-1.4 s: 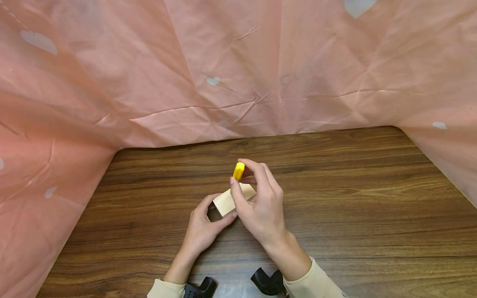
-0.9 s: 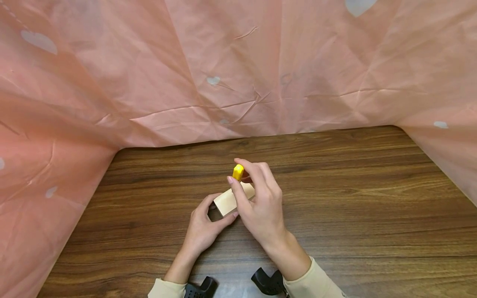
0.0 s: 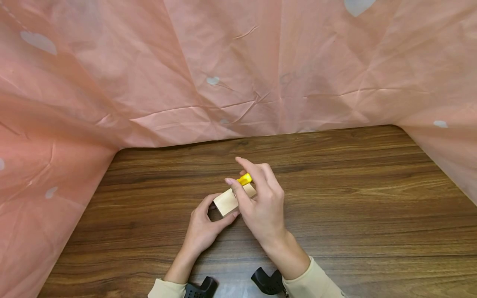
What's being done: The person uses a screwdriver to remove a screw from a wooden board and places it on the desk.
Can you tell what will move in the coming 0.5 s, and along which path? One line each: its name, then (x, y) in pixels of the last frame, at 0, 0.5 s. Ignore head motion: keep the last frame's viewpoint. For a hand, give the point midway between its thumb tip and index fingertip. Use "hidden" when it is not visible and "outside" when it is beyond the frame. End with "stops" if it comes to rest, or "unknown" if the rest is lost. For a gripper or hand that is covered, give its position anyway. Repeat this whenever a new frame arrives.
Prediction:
right hand: (236, 170) (251, 162)

